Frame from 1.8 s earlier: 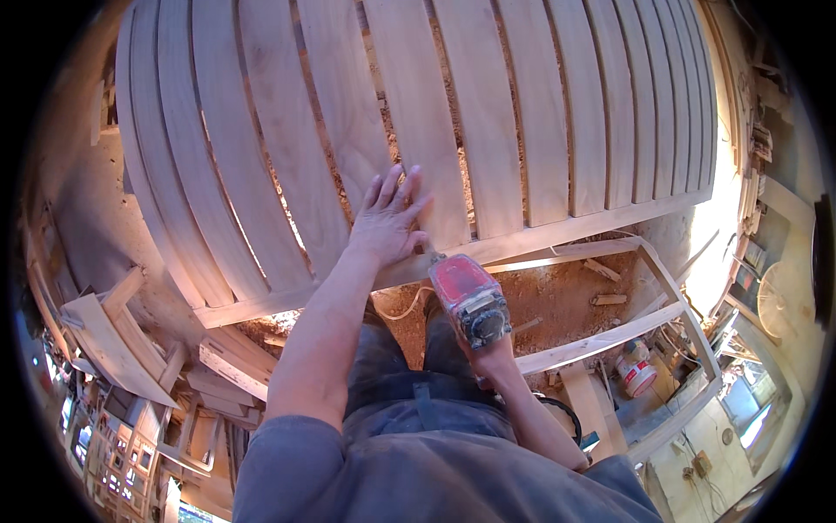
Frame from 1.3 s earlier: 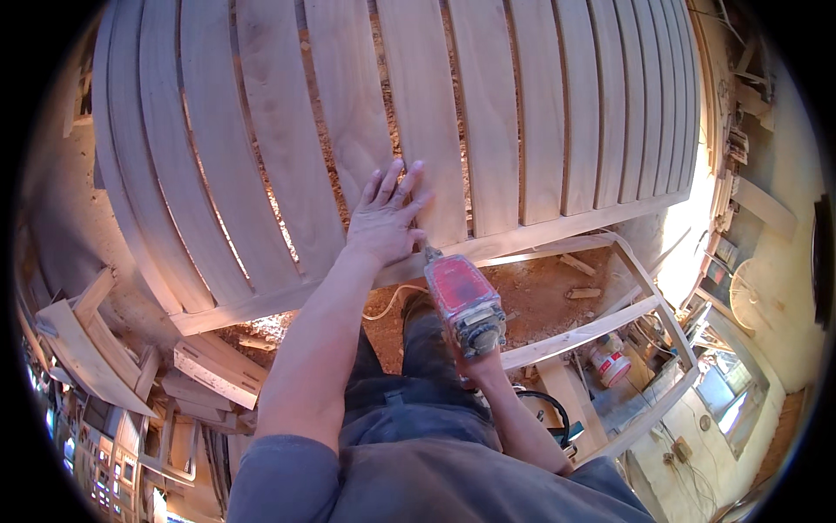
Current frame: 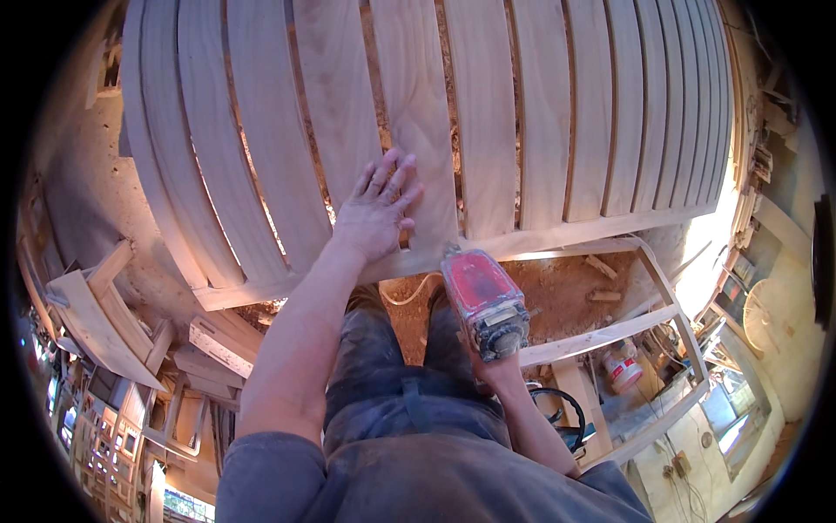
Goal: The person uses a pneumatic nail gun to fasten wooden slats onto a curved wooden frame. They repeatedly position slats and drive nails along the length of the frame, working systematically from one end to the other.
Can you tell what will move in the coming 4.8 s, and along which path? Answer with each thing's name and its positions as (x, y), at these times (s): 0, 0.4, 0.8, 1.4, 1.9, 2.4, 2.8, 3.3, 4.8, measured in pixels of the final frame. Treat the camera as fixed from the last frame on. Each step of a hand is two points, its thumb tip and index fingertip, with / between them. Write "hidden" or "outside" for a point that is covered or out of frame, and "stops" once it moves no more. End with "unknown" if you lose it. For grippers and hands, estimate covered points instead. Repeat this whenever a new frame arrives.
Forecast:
red pneumatic nail gun with air hose: (485, 302) (465, 298) (465, 310) (381, 319) (430, 304) (409, 303) (445, 301) (445, 299) (379, 314)
left hand: (412, 220)/(417, 186) (415, 218)/(421, 184) (410, 218)/(419, 181) (351, 242)/(349, 194) (354, 241)/(356, 192) (355, 239)/(360, 192) (353, 239)/(356, 191) (353, 241)/(354, 192) (310, 254)/(304, 201)
right hand: (458, 328)/(463, 305) (441, 330)/(456, 300) (440, 343)/(450, 319) (389, 350)/(395, 314) (409, 344)/(420, 316) (387, 339)/(407, 306) (424, 340)/(435, 314) (424, 331)/(436, 312) (365, 346)/(371, 318)

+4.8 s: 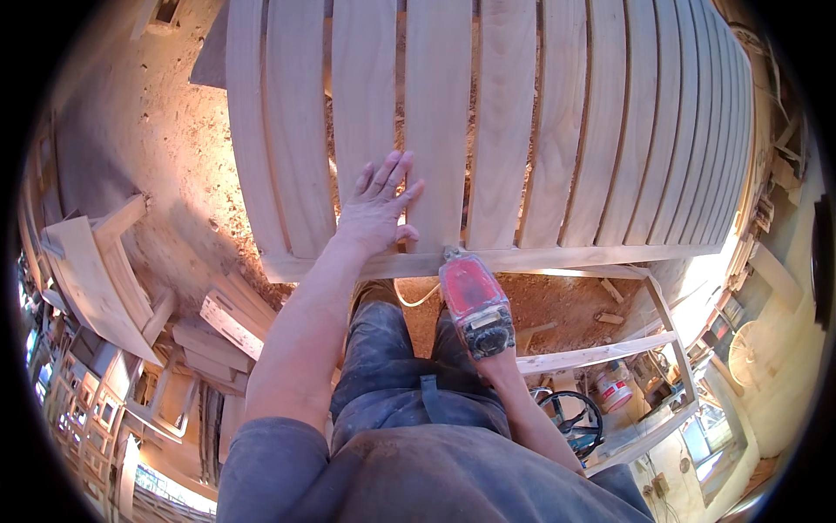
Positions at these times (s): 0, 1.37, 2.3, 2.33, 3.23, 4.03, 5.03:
red pneumatic nail gun with air hose: (475, 303) (444, 307) (445, 306) (447, 305) (429, 305) (411, 300) (424, 291)
right hand: (459, 333)/(464, 307) (431, 336)/(440, 311) (432, 334)/(437, 312) (433, 335)/(440, 312) (415, 337)/(425, 309) (404, 334)/(407, 306) (411, 340)/(417, 314)

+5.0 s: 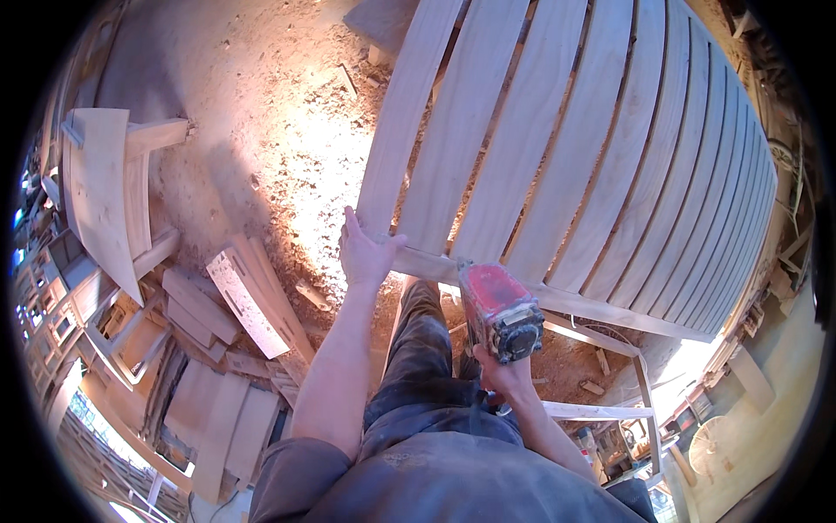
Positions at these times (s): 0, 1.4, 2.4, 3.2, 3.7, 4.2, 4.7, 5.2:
red pneumatic nail gun with air hose: (498, 311) (481, 287) (479, 277) (538, 175) (471, 162) stops
left hand: (400, 239)/(345, 210) (403, 236)/(352, 207) (405, 234)/(355, 206) (406, 232)/(355, 202) (350, 206)/(377, 210) (402, 198)/(423, 204) (405, 206)/(427, 208) (404, 235)/(426, 225)
right hand: (474, 354)/(483, 331) (470, 322)/(474, 311) (470, 327)/(473, 326) (534, 217)/(547, 190) (493, 195)/(486, 156) (480, 142)/(477, 118) (488, 146)/(488, 115) (485, 147)/(486, 116)

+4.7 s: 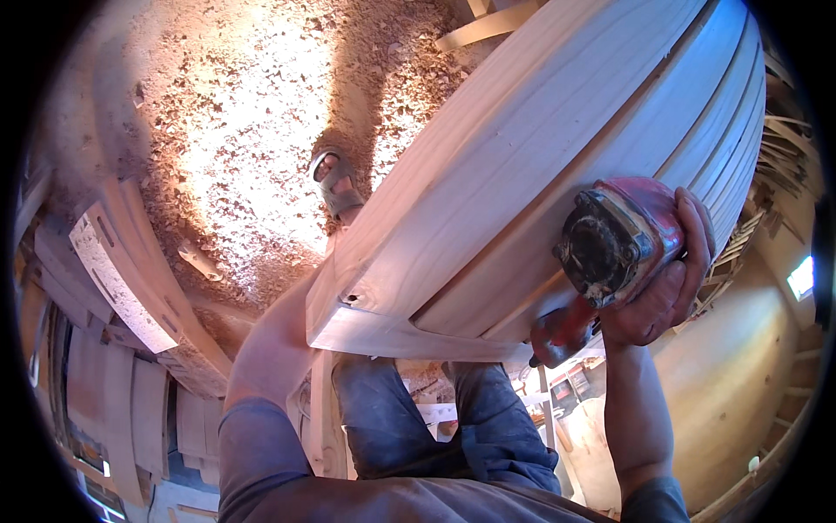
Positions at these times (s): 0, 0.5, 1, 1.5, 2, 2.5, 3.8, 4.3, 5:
red pneumatic nail gun with air hose: (617, 248) (615, 248) (616, 245) (624, 257) (643, 274) (580, 209) (614, 437) (591, 436) (581, 430)
left hand: (377, 185)/(408, 194) (368, 236)/(407, 227) (361, 237)/(402, 225) (279, 228)/(306, 212) (398, 213)/(343, 172) (359, 209)/(302, 151) (625, 486)/(628, 489) (642, 449)/(643, 450) (633, 411)/(630, 405)
right hand: (685, 269)/(686, 199) (682, 271)/(683, 198) (684, 265)/(681, 196) (655, 240)/(673, 199) (617, 250)/(671, 223) (525, 272)/(542, 255) (603, 449)/(607, 440) (585, 443)/(584, 440) (580, 434)/(578, 431)

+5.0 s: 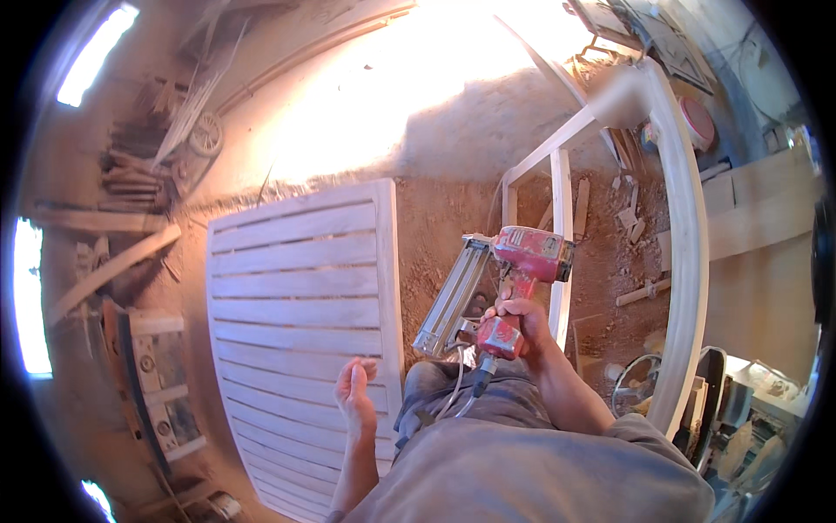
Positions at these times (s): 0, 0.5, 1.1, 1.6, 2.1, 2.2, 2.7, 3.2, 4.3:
red pneumatic nail gun with air hose: (503, 281) (559, 282) (551, 216) (499, 98) (545, 58) (557, 59) (605, 50) (624, 70) (656, 75)
left hand: (355, 369)/(362, 360) (329, 407)/(327, 407) (475, 222)/(478, 201) (372, 126)/(376, 129) (446, 49)/(447, 51) (466, 40)/(464, 41) outside/(597, 2) (652, 55)/(650, 57) (662, 50)/(665, 54)
right hand: (504, 309)/(506, 299) (568, 296)/(567, 295) (551, 233)/(551, 233) (497, 108)/(500, 109) (542, 61)/(543, 62) (551, 61)/(550, 63) (610, 54)/(606, 53) (624, 73)/(622, 71) (659, 76)/(659, 80)

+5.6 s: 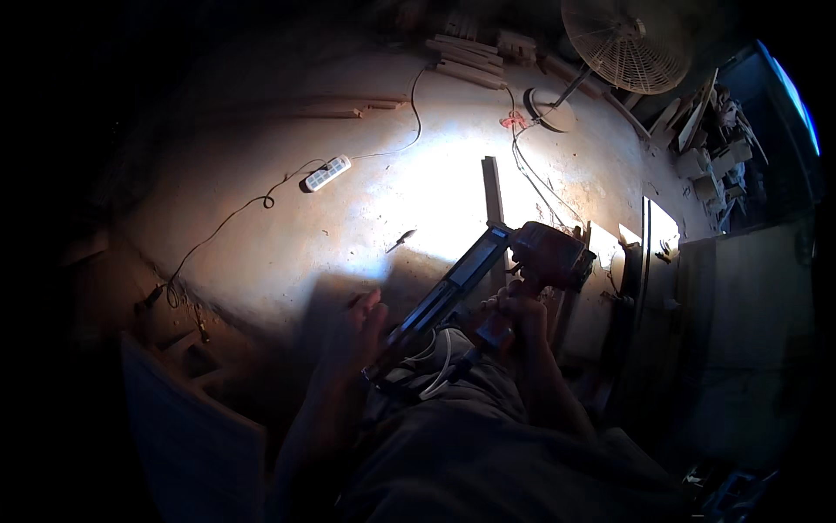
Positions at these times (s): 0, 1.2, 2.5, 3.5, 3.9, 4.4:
red pneumatic nail gun with air hose: (503, 277) (226, 155) (90, 193) (54, 259) (73, 336) (101, 404)
left hand: (390, 309)/(384, 295) (237, 343)/(241, 334) (200, 283)/(212, 290) (138, 278)/(150, 282) (145, 337)/(159, 336) (138, 351)/(147, 335)
right hand: (505, 306)/(512, 292) (225, 151)/(225, 149) (88, 202)/(87, 201) (56, 267)/(56, 266) (74, 361)/(74, 361) (96, 397)/(99, 399)

